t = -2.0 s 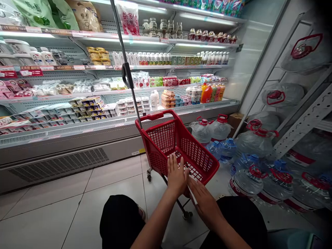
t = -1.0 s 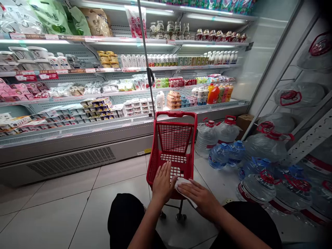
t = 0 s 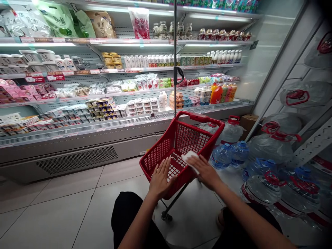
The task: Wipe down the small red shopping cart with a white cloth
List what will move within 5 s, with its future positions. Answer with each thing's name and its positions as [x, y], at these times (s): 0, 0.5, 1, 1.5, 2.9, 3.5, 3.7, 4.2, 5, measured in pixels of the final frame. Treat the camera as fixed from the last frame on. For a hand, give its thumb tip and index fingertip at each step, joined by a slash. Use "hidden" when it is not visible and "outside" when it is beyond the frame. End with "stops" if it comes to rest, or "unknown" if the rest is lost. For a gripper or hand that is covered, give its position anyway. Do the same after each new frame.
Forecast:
small red shopping cart: [180, 154] [184, 153] [186, 153] [183, 154] [180, 153] [184, 150] [182, 149] [178, 149] [181, 146]
white cloth: [190, 159] [195, 157] [230, 144] [197, 156] [201, 151] [194, 150] [184, 157] [184, 167] [198, 167]
left hand: [176, 177]/[170, 159] [178, 172]/[177, 158] [181, 173]/[186, 161] [190, 174]/[193, 160] [180, 173]/[180, 157] [174, 171]/[172, 158] [179, 171]/[173, 156] [180, 182]/[177, 163] [192, 176]/[185, 159]
right hand: [193, 169]/[185, 160] [198, 170]/[191, 159] [231, 158]/[226, 145] [201, 170]/[193, 158] [204, 165]/[196, 155] [194, 160]/[191, 149] [183, 169]/[180, 157] [185, 180]/[179, 169] [197, 182]/[193, 169]

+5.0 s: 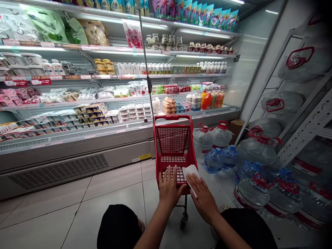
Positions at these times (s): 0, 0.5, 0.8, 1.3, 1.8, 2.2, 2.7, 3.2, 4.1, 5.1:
small red shopping cart: [174, 154] [175, 156] [175, 157] [174, 159] [170, 158] [171, 160] [173, 159] stops
white cloth: [191, 174] [208, 165] [203, 172] [204, 181] [196, 168] [193, 167] [173, 166] [196, 165] [184, 167] [181, 172]
left hand: [185, 184]/[178, 166] [198, 203]/[197, 180] [184, 180]/[187, 167] [188, 187]/[188, 171] [176, 172]/[176, 160] [162, 167]/[161, 154] [163, 171]/[166, 159] [168, 173]/[169, 159] [171, 172]/[171, 157] [173, 173]/[172, 160]
right hand: [191, 191]/[187, 177] [211, 174]/[207, 163] [203, 183]/[200, 170] [204, 189]/[200, 175] [190, 175]/[188, 162] [190, 173]/[186, 162] [162, 177]/[158, 162] [191, 170]/[188, 158] [181, 173]/[177, 160] [176, 177]/[171, 164]

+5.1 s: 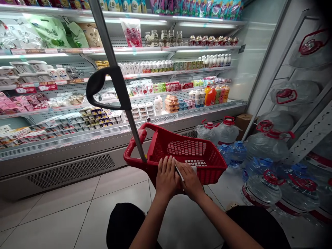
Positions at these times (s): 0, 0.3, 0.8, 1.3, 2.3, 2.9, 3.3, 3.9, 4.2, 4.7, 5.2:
small red shopping cart: [177, 158] [176, 157] [176, 155] [178, 154] [177, 152] [180, 150] [178, 155] [179, 158] [183, 158] [190, 161] [197, 163]
white cloth: [185, 170] [213, 169] [208, 173] [203, 184] [207, 175] [194, 180] [198, 177] [193, 171] [189, 172] [203, 163] [183, 172]
left hand: [177, 172]/[176, 158] [174, 170]/[175, 156] [181, 167]/[180, 154] [176, 163]/[173, 152] [190, 182]/[187, 170] [185, 180]/[184, 165] [173, 177]/[172, 163] [175, 183]/[170, 167] [176, 177]/[168, 163] [168, 179]/[161, 163] [183, 181]/[177, 164]
right hand: [180, 175]/[175, 162] [208, 172]/[204, 161] [198, 175]/[195, 163] [205, 194]/[198, 178] [217, 174]/[212, 163] [192, 195]/[181, 178] [212, 195]/[192, 183] [201, 183]/[186, 178] [190, 186]/[176, 175] [214, 173]/[201, 162] [192, 187]/[178, 177]

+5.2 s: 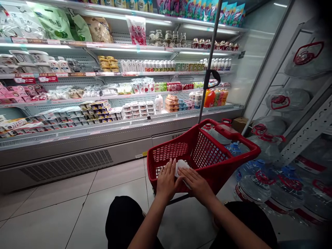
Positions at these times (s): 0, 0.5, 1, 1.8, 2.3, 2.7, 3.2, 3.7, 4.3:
small red shopping cart: [196, 159] [196, 161] [196, 160] [195, 159] [194, 159] [194, 158] [192, 157] [191, 153] [189, 153]
white cloth: [182, 167] [224, 155] [186, 170] [202, 165] [235, 153] [208, 160] [198, 165] [213, 149] [189, 174]
left hand: [183, 176]/[177, 160] [178, 173]/[174, 158] [178, 173]/[174, 158] [187, 175]/[184, 160] [185, 175]/[186, 161] [184, 175]/[185, 161] [191, 178]/[192, 161] [169, 176]/[172, 163] [180, 195]/[177, 168]
right hand: [191, 181]/[178, 172] [233, 173]/[223, 156] [194, 180]/[181, 169] [208, 178]/[197, 164] [241, 168]/[231, 153] [218, 174]/[205, 161] [202, 175]/[193, 161] [216, 159]/[210, 147] [200, 183]/[187, 171]

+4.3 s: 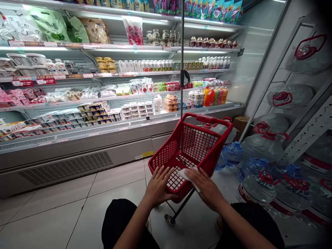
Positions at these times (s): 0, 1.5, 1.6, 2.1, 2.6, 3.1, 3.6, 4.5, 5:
small red shopping cart: [188, 154] [187, 152] [187, 151] [184, 155] [183, 155] [183, 156] [187, 159] [193, 159] [193, 159]
white cloth: [188, 175] [204, 177] [199, 179] [208, 179] [213, 182] [210, 172] [206, 169] [213, 164] [188, 168]
left hand: [178, 198]/[175, 169] [186, 182]/[186, 170] [188, 182]/[189, 168] [190, 189]/[188, 167] [203, 186]/[202, 166] [182, 171]/[182, 159] [166, 158]/[166, 150] [171, 165]/[179, 153] [177, 164]/[179, 151]
right hand: [200, 185]/[185, 173] [202, 193]/[199, 177] [196, 191]/[193, 177] [211, 189]/[207, 174] [205, 191]/[206, 175] [201, 180]/[202, 166] [205, 181]/[202, 167] [212, 174]/[209, 160] [192, 174]/[185, 158]

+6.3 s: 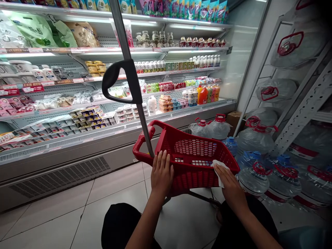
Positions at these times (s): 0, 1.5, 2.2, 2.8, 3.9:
small red shopping cart: [186, 158] [179, 155] [170, 154] [170, 151] [176, 156]
white cloth: [219, 169] [217, 177] [204, 169] [182, 182] [189, 159]
left hand: [172, 165]/[171, 154] [175, 164]/[173, 151] [168, 171]/[167, 160] [174, 175]/[174, 163] [171, 183]/[167, 168]
right hand: [228, 184]/[215, 166] [229, 192]/[214, 174] [217, 179]/[201, 169] [188, 197]/[173, 189] [201, 166]/[189, 160]

